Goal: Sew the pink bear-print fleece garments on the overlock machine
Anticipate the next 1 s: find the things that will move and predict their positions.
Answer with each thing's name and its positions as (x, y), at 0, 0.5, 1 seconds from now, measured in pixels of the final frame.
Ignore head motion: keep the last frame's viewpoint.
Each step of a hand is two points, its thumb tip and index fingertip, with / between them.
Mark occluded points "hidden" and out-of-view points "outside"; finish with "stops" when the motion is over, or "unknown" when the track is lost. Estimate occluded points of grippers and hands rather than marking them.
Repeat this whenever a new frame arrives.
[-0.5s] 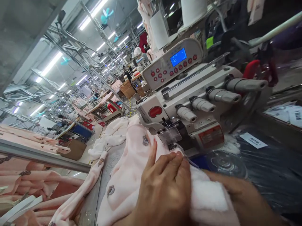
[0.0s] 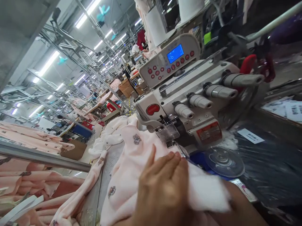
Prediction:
pink bear-print fleece garment: (144, 173) (145, 180) (148, 176)
left hand: (184, 175)/(188, 162) (179, 189)/(181, 164) (172, 181)/(180, 162)

